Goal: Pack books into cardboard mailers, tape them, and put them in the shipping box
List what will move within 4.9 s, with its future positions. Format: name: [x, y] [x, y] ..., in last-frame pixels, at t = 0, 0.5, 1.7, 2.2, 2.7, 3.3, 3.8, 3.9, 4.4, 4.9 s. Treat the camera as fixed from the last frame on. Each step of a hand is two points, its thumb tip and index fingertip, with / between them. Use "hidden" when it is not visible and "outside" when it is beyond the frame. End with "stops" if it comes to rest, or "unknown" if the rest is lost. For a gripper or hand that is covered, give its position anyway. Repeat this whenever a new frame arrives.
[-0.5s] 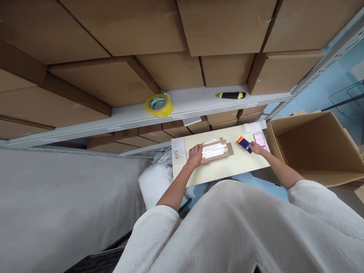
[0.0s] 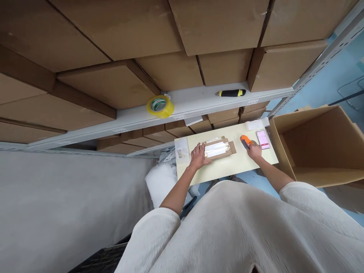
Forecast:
left hand: [210, 160]/[204, 143] [212, 147]/[200, 142] [203, 156]/[197, 149] [201, 147]/[191, 143] [193, 152]/[187, 147] [200, 153]/[202, 155] [204, 162]/[205, 161] [204, 162]/[205, 161] [202, 162]/[203, 158] [178, 154]/[177, 152]
right hand: [250, 148]/[248, 146] [216, 146]/[223, 136] [227, 150]/[229, 147] [225, 142]/[228, 138] [233, 141]/[233, 138] [225, 145]/[224, 146] [220, 149]/[219, 140] [219, 151]/[217, 137] [221, 155]/[215, 137] [221, 156]/[216, 137]

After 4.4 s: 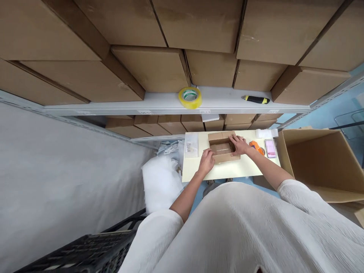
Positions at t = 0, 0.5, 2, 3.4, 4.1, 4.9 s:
small item in clear plastic bag: [191, 146] [191, 145] [192, 145] [224, 149] stops
left hand: [213, 158]/[215, 155] [189, 147]/[187, 145] [193, 149]/[187, 145] [216, 143]/[219, 142] [205, 149]/[206, 142] [213, 166]/[214, 149]
right hand: [231, 156]/[228, 137] [231, 157]/[229, 138] [231, 157]/[230, 138] [235, 155]/[238, 138] [240, 144]/[239, 141] [236, 148]/[235, 138]

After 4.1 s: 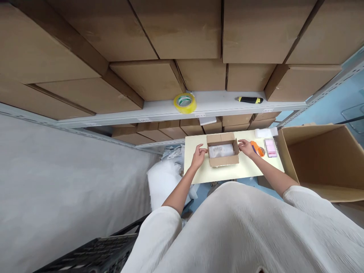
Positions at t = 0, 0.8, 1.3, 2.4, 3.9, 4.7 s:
orange and blue tape dispenser: [257, 149] [257, 149] [257, 149] [257, 149] [236, 138] [232, 141]
left hand: [203, 152]/[204, 145] [212, 168]/[212, 151] [211, 167]/[212, 152] [218, 162]/[219, 148] [218, 162]/[219, 148] [217, 144]/[216, 141]

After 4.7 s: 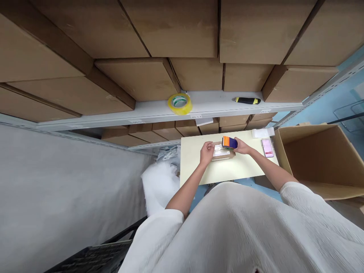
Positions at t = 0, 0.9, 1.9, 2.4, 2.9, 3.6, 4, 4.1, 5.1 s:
orange and blue tape dispenser: [230, 143] [225, 145] [224, 147] [223, 146] [224, 146] [223, 147] [224, 148] [225, 148] [237, 147]
left hand: [214, 146]/[213, 143] [210, 146]/[202, 141] [199, 152]/[193, 150] [205, 152]/[201, 150] [205, 153]/[203, 151] [207, 154]/[204, 149] [207, 153]/[204, 145] [211, 155]/[208, 143] [214, 159]/[212, 142]
right hand: [234, 151]/[234, 144] [233, 151]/[231, 145] [233, 150]/[230, 145] [233, 150]/[229, 146] [233, 151]/[230, 146] [232, 152]/[229, 145] [233, 153]/[229, 146] [233, 153]/[229, 146] [248, 150]/[242, 145]

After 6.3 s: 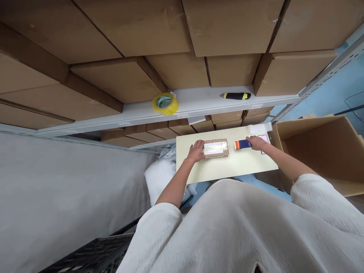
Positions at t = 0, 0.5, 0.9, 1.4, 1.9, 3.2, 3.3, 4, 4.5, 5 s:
orange and blue tape dispenser: [243, 144] [234, 144] [233, 144] [244, 142] [247, 143] stops
left hand: [206, 157]/[206, 141] [206, 158]/[206, 141] [207, 158]/[206, 141] [207, 158]/[206, 142] [207, 158]/[205, 142] [208, 160]/[209, 146] [207, 160]/[208, 146] [206, 162]/[205, 147] [209, 163]/[205, 147] [220, 158]/[223, 146]
right hand: [254, 146]/[248, 142] [242, 150]/[236, 142] [237, 151]/[235, 145] [245, 147]/[249, 144] [250, 148]/[251, 145] [217, 158]/[218, 146] [218, 158]/[218, 146] [221, 158]/[220, 146] [225, 157]/[227, 145] [245, 155]/[248, 146]

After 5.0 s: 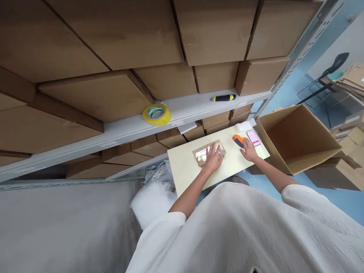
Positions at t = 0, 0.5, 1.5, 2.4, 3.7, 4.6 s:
left hand: [220, 156]/[219, 145] [236, 142]/[236, 136] [243, 129]/[243, 125] [247, 124]/[244, 122] [247, 122]/[246, 116] [245, 120]/[247, 119]
right hand: [240, 148]/[241, 141] [243, 133]/[242, 131] [249, 120]/[250, 121] [252, 120]/[254, 120] [254, 119]/[253, 121] [250, 123]/[249, 123]

